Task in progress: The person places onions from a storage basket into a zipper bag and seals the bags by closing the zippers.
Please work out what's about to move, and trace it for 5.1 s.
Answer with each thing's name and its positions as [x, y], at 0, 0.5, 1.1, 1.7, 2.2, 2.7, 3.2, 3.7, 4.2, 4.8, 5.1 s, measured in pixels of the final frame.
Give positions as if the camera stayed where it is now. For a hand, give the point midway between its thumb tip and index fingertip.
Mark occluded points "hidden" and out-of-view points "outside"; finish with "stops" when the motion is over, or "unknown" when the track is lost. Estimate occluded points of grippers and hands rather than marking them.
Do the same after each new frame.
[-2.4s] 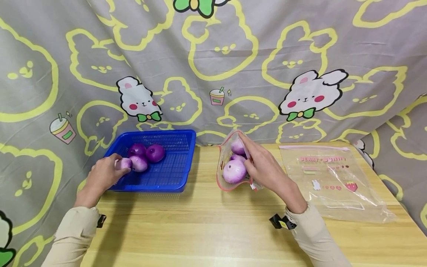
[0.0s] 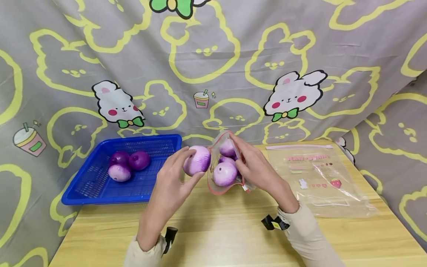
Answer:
pale purple onion: [197, 160] [215, 163] [219, 158] [226, 153] [226, 153] [226, 153] [226, 153] [224, 153] hidden hidden hidden
clear bag with red zipper, holding onions: [225, 165] [225, 165] [225, 166] [227, 164] [232, 168] [234, 167] [236, 169] [233, 168] [228, 162] [230, 172] [230, 178]
left hand: [199, 163] [219, 171] [225, 173] [226, 175] [223, 174] [212, 174] [208, 165] [206, 161] [189, 147] [179, 149] [199, 151]
right hand: [235, 146] [229, 149] [229, 149] [232, 147] [245, 137] [247, 134] [249, 146] [260, 176] [267, 152] [276, 147] [266, 153]

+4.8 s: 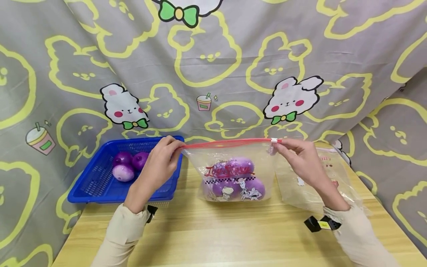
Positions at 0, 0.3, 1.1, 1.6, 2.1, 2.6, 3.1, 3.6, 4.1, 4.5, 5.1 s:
clear bag with red zipper, holding onions: [232, 171] [232, 176] [227, 190] stops
left hand: [183, 148] [203, 149] [248, 173] [245, 174] [243, 175] [237, 173] [231, 170] [227, 170] [220, 169] [215, 169] [201, 166]
right hand: [275, 147] [266, 152] [249, 180] [248, 182] [247, 182] [249, 181] [251, 179] [253, 178] [256, 177] [258, 177] [261, 176]

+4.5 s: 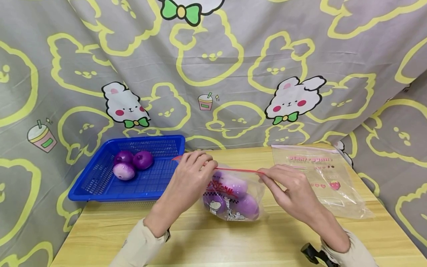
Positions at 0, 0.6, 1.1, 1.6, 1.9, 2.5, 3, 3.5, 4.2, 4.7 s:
clear bag with red zipper, holding onions: [229, 192] [229, 192] [229, 190] [231, 188] [234, 174] [257, 142] [276, 157] [285, 180] [282, 180] [282, 168]
clear bunny-print bag with pink zipper: [318, 179] [318, 179] [318, 179] [318, 179] [318, 179] [318, 179] [318, 179] [318, 179] [318, 179] [345, 180]
left hand: [216, 169] [203, 165] [191, 163] [179, 162] [183, 153] [208, 123] [230, 148] [240, 203] [290, 193] [288, 176]
right hand: [260, 177] [263, 176] [266, 175] [273, 168] [278, 147] [302, 109] [329, 144] [334, 210] [319, 208] [319, 208]

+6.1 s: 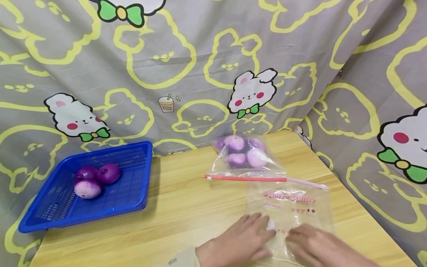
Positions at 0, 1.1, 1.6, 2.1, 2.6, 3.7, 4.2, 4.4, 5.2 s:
clear bag with red zipper, holding onions: [244, 159] [242, 158] [254, 152] [274, 143] [268, 151] stops
clear bunny-print bag with pink zipper: [290, 221] hidden [206, 232] [201, 231] hidden [205, 212] [206, 200] [206, 192] [216, 186]
right hand: [288, 242] [238, 173] [256, 163] [282, 153] [259, 175] [228, 176] [220, 161] [223, 156] [222, 146]

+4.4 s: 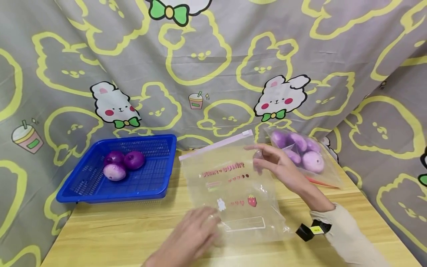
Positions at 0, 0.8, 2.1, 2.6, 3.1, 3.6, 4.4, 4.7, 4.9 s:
clear bunny-print bag with pink zipper: [230, 189] [242, 184] [218, 154] [221, 146] [220, 149] [224, 163] [223, 171] stops
left hand: [220, 230] [210, 171] [191, 157] [196, 161] [199, 168] [205, 181] [210, 201] [206, 203] [209, 204]
right hand: [250, 155] [252, 145] [241, 154] [243, 146] [246, 141] [238, 158] [230, 165] [232, 162] [234, 160]

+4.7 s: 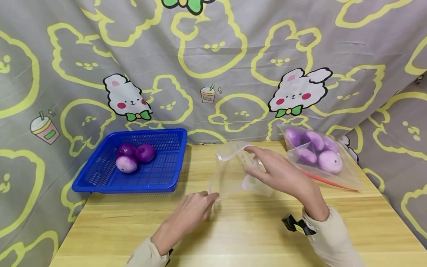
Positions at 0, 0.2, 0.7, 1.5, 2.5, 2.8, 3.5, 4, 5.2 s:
left hand: [216, 201] [219, 202] [214, 193] [214, 193] [160, 165] [152, 163] [136, 159] [128, 159] [124, 163]

